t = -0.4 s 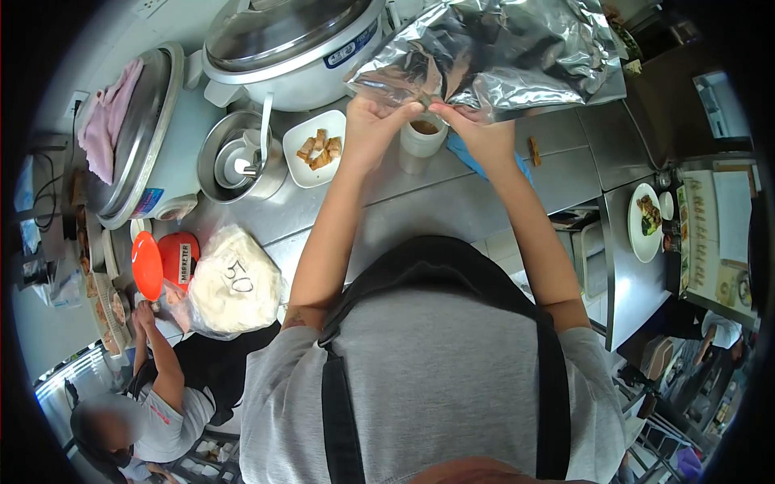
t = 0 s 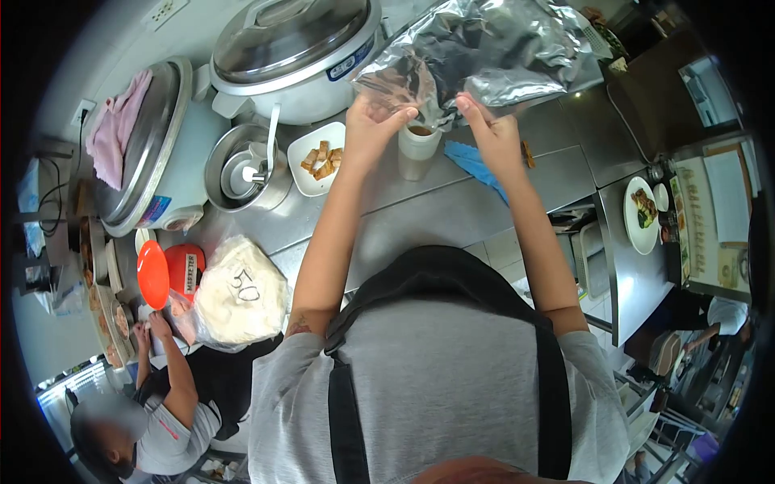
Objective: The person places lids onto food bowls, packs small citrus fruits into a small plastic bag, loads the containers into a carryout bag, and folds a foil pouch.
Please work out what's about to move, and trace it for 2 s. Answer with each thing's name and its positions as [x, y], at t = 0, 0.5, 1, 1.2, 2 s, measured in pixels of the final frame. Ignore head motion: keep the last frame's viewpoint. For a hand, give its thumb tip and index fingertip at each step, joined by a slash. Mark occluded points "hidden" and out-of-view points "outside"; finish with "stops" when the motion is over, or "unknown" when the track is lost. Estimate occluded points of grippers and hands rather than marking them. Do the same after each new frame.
silver foil pouch: [482, 56] [509, 104] [617, 267] [631, 333] [644, 383]
left hand: [413, 113]/[395, 81] [379, 167]/[358, 146] [586, 314]/[585, 304] [604, 355]/[602, 350] [644, 377]/[645, 372]
right hand: [459, 105]/[457, 100] [498, 130]/[487, 123] [629, 333]/[620, 310] [623, 391]/[628, 386] [631, 390]/[627, 388]

